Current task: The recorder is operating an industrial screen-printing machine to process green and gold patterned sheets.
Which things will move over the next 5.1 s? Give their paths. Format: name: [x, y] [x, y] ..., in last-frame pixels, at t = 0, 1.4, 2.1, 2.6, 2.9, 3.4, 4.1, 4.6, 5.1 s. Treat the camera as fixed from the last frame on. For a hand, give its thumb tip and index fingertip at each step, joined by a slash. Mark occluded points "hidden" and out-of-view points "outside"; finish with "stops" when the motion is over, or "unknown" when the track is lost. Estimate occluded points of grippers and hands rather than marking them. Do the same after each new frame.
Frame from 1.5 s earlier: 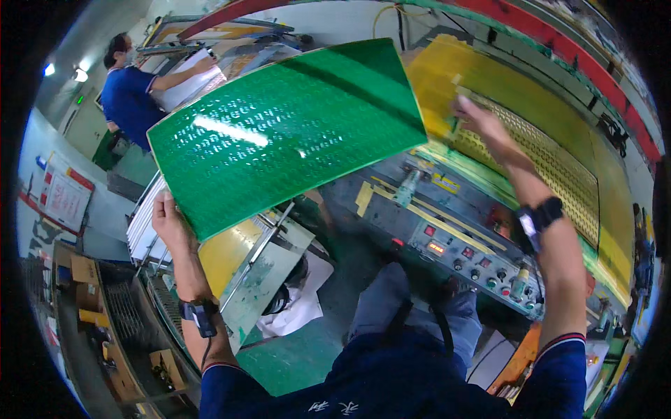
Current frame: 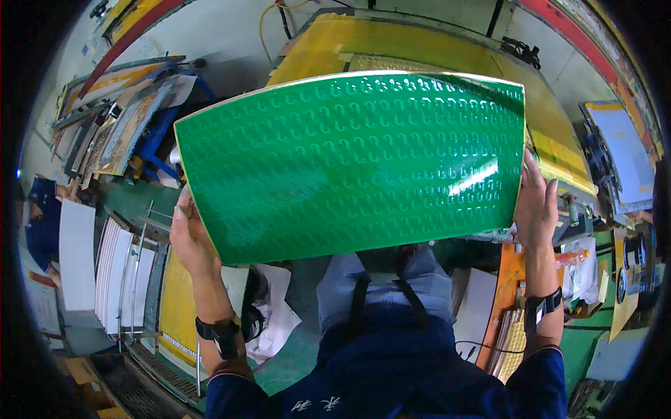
glossy green patterned sheet: [356, 168] [381, 175] [371, 190] [365, 173] [368, 167] [365, 163] [294, 181] [183, 226] [103, 269]
left hand: [176, 209]/[194, 182] [197, 209]/[205, 196] [173, 206]/[187, 176] [191, 207]/[184, 173] [186, 210]/[192, 175] [176, 219]/[186, 183] [161, 270]/[153, 244] [134, 318]/[131, 306] [110, 346]/[100, 345]
right hand: [560, 179]/[522, 150] [544, 238]/[522, 180] [564, 212]/[531, 174] [558, 196]/[512, 179] [560, 203]/[521, 176] [560, 209]/[523, 175] [517, 194]/[480, 148] [311, 127]/[291, 103] [123, 197]/[115, 179]

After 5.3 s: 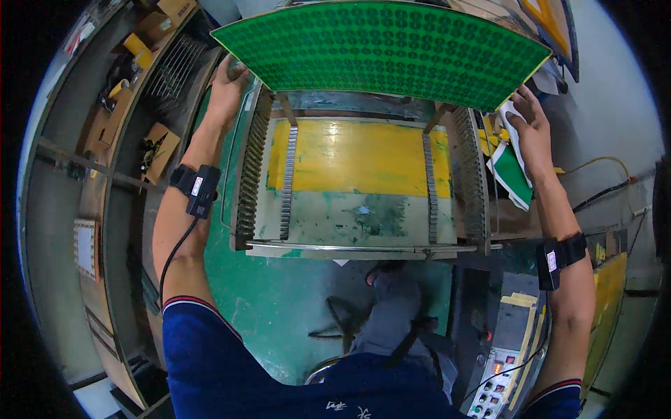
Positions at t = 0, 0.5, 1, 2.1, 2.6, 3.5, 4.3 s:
glossy green patterned sheet: [380, 50] [373, 54] [371, 60] [415, 141] stops
left hand: [248, 72]/[239, 54] [242, 81]/[230, 61] [244, 81]/[237, 58] [463, 310]/[473, 300] [467, 372]/[476, 367] [458, 364]/[462, 360] [467, 384]/[471, 380]
right hand: [512, 115]/[519, 85] [486, 100]/[487, 70] [480, 107]/[480, 79] [466, 388]/[469, 381] [474, 395]/[468, 388] [468, 395]/[459, 390] outside

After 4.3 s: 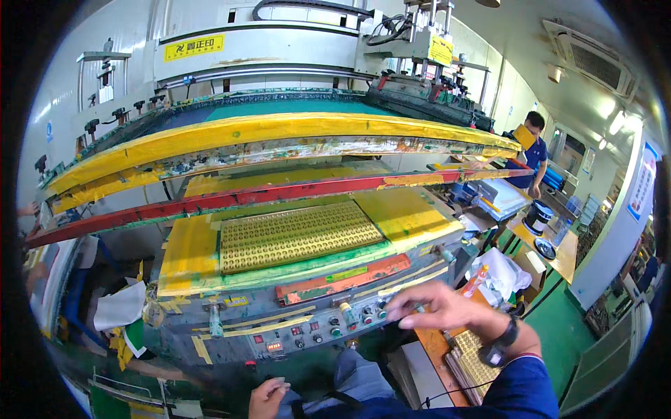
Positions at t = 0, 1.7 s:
left hand: [283, 390]/[284, 381] outside

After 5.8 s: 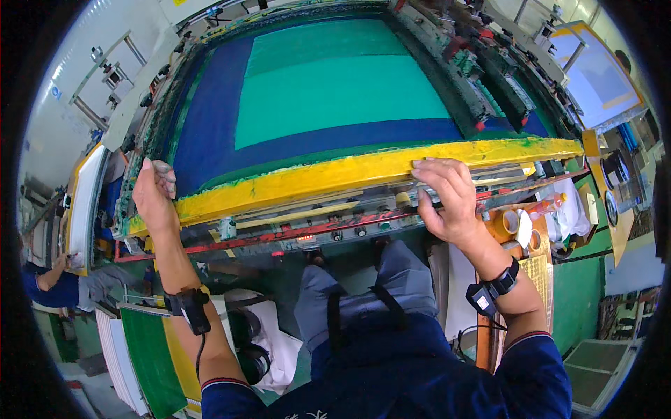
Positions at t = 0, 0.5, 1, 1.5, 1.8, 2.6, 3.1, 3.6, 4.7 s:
gold and green patterned sheet: hidden hidden hidden [342, 100] [342, 100] [337, 109] [337, 155] [358, 191] [347, 103]
left hand: [146, 160]/[165, 167] [149, 158]/[167, 165] [146, 165]/[164, 169] [243, 178]/[247, 172] [233, 116]/[234, 121] [210, 118]/[213, 113] [172, 211]/[179, 197] [177, 252]/[175, 225] [189, 137]/[193, 117]
right hand: [428, 191]/[420, 172] [431, 189]/[423, 172] [429, 214]/[422, 197] [454, 229]/[447, 220] [471, 203]/[467, 191] [466, 59]/[456, 56] [553, 124]/[513, 113] [574, 183]/[535, 152] [510, 99]/[502, 94]

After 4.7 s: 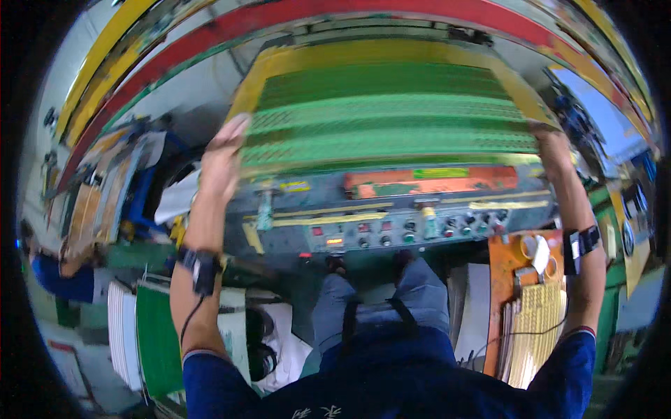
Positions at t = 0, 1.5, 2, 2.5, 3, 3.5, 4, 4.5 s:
left hand: [240, 133]/[244, 116] [290, 130]/[286, 110] [283, 147]/[277, 131] [289, 143]/[280, 127] [285, 148]/[280, 132] [361, 268]/[367, 262] [387, 288]/[393, 280] [432, 294]/[436, 288]
right hand: [534, 126]/[526, 121] [504, 117]/[506, 124] [505, 120]/[502, 120] [504, 118]/[501, 113] [505, 121]/[506, 110] [486, 305]/[489, 299] [514, 322]/[523, 311] [495, 329]/[498, 324]

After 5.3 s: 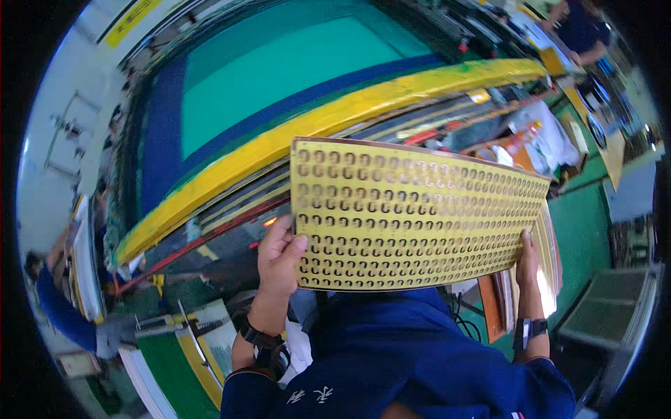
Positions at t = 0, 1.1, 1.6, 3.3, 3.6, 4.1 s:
gold patterned sheet: [414, 218] [283, 259] [287, 254] [276, 257] [276, 259] [284, 254]
left hand: [305, 237]/[305, 213] [222, 302]/[227, 293] [229, 300]/[236, 293] [226, 302]/[232, 293] stops
right hand: [523, 233]/[519, 229] [443, 225]/[445, 224] [445, 223]/[441, 217] stops

